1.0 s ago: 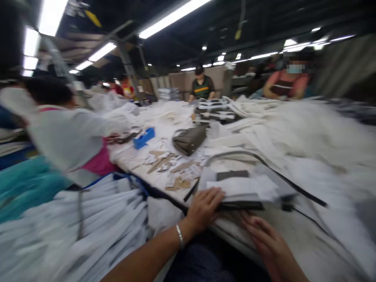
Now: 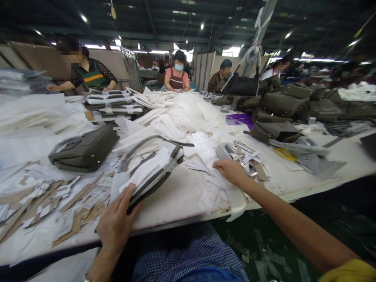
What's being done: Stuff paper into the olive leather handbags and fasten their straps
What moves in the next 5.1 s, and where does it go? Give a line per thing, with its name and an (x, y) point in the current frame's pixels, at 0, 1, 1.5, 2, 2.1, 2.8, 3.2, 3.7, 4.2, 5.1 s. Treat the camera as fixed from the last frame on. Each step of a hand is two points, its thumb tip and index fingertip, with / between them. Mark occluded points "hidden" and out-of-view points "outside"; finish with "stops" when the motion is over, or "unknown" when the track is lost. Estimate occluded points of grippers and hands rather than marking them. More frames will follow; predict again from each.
olive handbag with white padding: (152, 172) (143, 166) (163, 179) (160, 181) (160, 181) (163, 181) (162, 186) (168, 181) stops
thin white wrapping strip: (219, 174) (169, 215) (155, 192) (144, 173) (143, 173) (140, 186) (134, 163) (146, 193) (150, 206) (152, 187)
left hand: (138, 199)/(132, 185) (131, 196)/(121, 182) (152, 205)/(159, 192) (155, 211)/(162, 197) (155, 211)/(162, 196) (155, 210)/(161, 195) (156, 212)/(164, 198) (157, 212)/(161, 198) (149, 211)/(153, 195) (160, 214)/(157, 197)
right hand: (214, 166)/(213, 167) (143, 202)/(141, 187) (162, 191)/(154, 191) (137, 166)/(145, 166) (138, 164)/(144, 165) (148, 189)/(141, 193) (123, 147)/(128, 148) (151, 198)/(144, 201) (161, 218)/(152, 222) (163, 197)/(148, 193)

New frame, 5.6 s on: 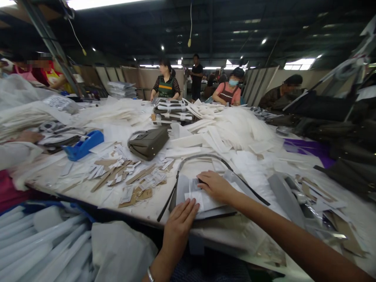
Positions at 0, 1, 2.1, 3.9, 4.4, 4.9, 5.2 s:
olive handbag with white padding: (213, 196) (211, 194) (214, 193) (207, 191) stops
thin white wrapping strip: (197, 200) (196, 231) (206, 247) (195, 201) stops
piece of clear tape: hidden hidden hidden hidden (310, 200) outside (351, 280)
left hand: (189, 217)/(199, 205) (191, 215)/(199, 203) (193, 215)/(199, 203) (191, 212)/(196, 198) stops
right hand: (198, 186)/(196, 182) (212, 249)/(199, 241) (218, 255)/(201, 254) (308, 203)/(309, 213) (323, 202)/(314, 207) outside (357, 271)/(348, 275)

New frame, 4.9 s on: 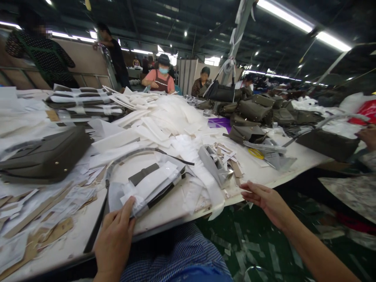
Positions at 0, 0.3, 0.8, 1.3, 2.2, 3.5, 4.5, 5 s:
piece of clear tape: (247, 196) (237, 193) (222, 186) (135, 188) (128, 193) (128, 192) (129, 191) (132, 188)
right hand: (247, 183)/(242, 186) (238, 187)/(236, 191) (226, 184)/(224, 187) (142, 191)/(152, 182) (128, 189)/(131, 184) (124, 183)/(128, 181) (125, 182)/(127, 181) (124, 193)/(127, 185)

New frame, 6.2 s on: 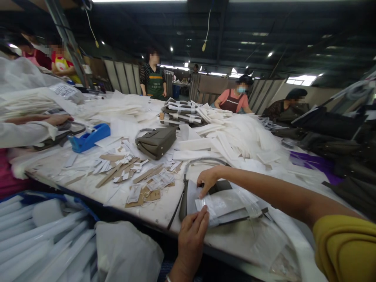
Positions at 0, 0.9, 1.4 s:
right hand: (199, 199)/(200, 191) (198, 197)/(199, 191) (192, 185)/(202, 190)

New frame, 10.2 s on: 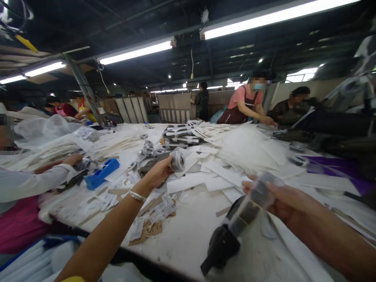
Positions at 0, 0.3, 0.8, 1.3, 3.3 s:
olive handbag with white padding: (232, 231) (220, 247) (230, 260) (234, 260) (212, 214)
rolled strap in clear wrap: (178, 161) (188, 172) (218, 190) hidden hidden
left hand: (173, 156)/(179, 160) (186, 189)/(191, 179) (213, 217)/(222, 200) (226, 193)/(224, 201) (210, 185)/(203, 173)
right hand: (257, 177)/(244, 179) (229, 172)/(214, 177) (227, 196)/(225, 175) (242, 186)/(223, 180) (252, 210)/(255, 208)

